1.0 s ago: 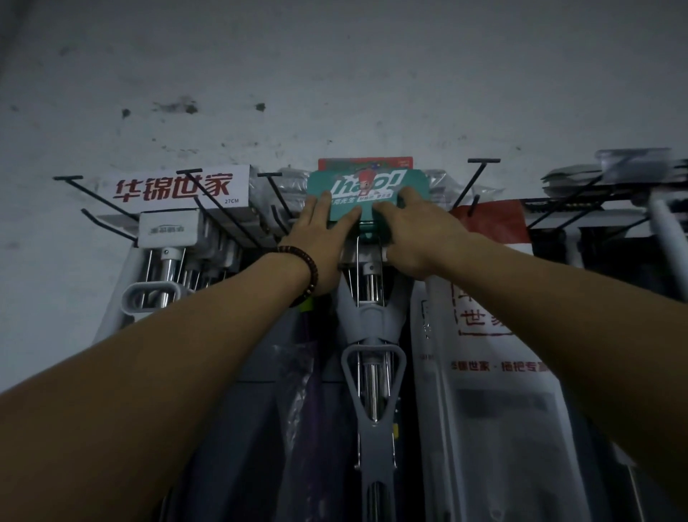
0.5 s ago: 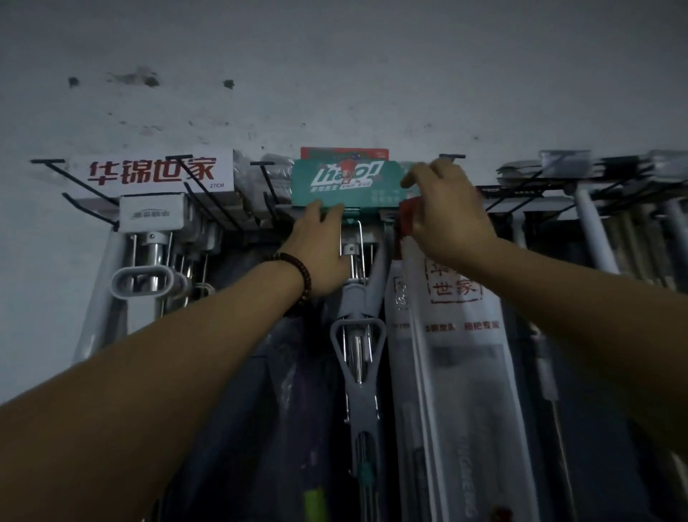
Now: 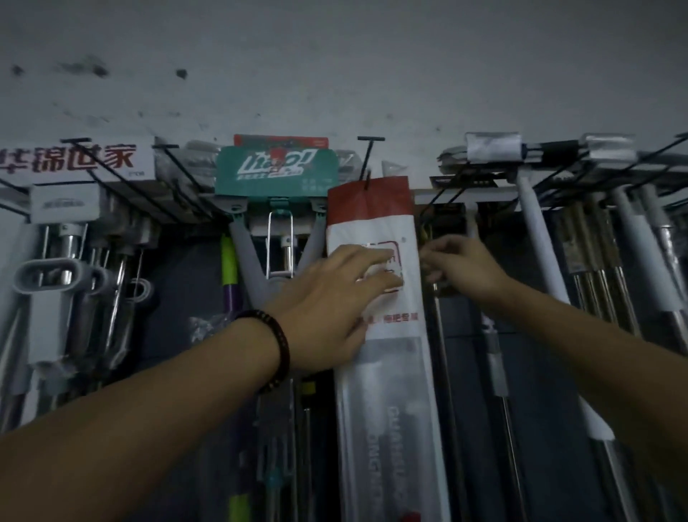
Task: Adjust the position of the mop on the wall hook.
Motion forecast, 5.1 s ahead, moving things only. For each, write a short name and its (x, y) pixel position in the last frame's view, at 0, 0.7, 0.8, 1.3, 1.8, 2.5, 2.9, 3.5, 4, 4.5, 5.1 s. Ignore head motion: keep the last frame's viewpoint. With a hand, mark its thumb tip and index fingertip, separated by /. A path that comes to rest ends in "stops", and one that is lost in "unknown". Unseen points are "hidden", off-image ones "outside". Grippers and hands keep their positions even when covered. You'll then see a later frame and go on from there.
red and white mop package: (385, 344) (342, 340) (341, 342) (337, 337) (353, 337) (375, 339) (371, 338) (367, 343) (356, 347) (368, 344) (370, 333)
second red and white mop package: hidden (386, 342) (385, 341) (365, 339) (360, 341) (424, 346) hidden hidden hidden hidden hidden
white-handled mop with black head: (546, 256) (546, 256) (546, 256) (546, 256) (546, 256) (546, 256) (546, 256) (546, 256) (546, 256) (546, 256) (564, 271)
left hand: (367, 321)/(400, 274) (362, 326)/(367, 311) (363, 325)/(365, 313) (360, 329)/(363, 316) (381, 326)/(374, 312) (398, 279)/(372, 205) (390, 265)/(360, 220) (380, 276)/(354, 240) (372, 279)/(352, 242) (390, 283)/(382, 249) (480, 227)/(468, 154)
right hand: (423, 252)/(424, 254) (375, 254)/(372, 260) (372, 252)/(369, 257) (365, 259)/(368, 274) (358, 268)/(367, 273) (386, 191)/(386, 209) (374, 208)/(377, 213) (362, 226)/(372, 237) (368, 236)/(381, 239) (424, 241)/(429, 231) (534, 190)/(544, 146)

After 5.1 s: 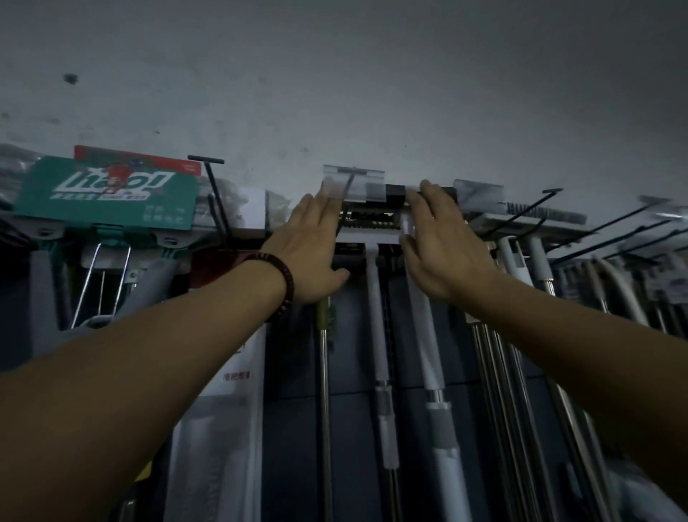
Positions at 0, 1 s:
white-handled mop with black head: (426, 328) (398, 343)
left hand: (351, 272)/(340, 191) (337, 284)/(328, 212)
right hand: (405, 235)/(417, 189) (369, 260)/(382, 215)

